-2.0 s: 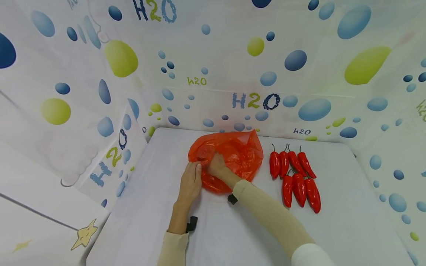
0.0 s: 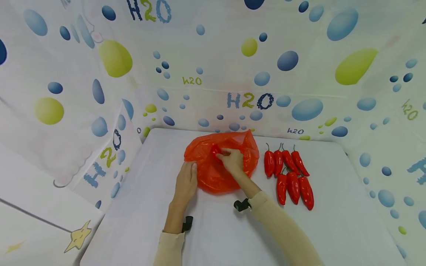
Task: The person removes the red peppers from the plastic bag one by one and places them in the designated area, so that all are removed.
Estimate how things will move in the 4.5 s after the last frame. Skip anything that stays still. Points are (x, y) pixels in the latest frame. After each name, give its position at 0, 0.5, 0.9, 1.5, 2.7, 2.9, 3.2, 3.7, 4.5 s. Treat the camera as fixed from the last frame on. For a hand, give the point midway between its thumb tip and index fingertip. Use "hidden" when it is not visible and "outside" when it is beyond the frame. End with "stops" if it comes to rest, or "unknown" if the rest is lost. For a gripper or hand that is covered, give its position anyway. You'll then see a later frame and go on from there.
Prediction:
red pepper: (217, 151) (220, 153) (227, 154) (236, 158) (261, 174) (265, 177) (269, 181) (273, 186) (274, 187)
right hand: (213, 150) (219, 151) (225, 153) (235, 158) (261, 172) (264, 175) (268, 179) (272, 186) (272, 189)

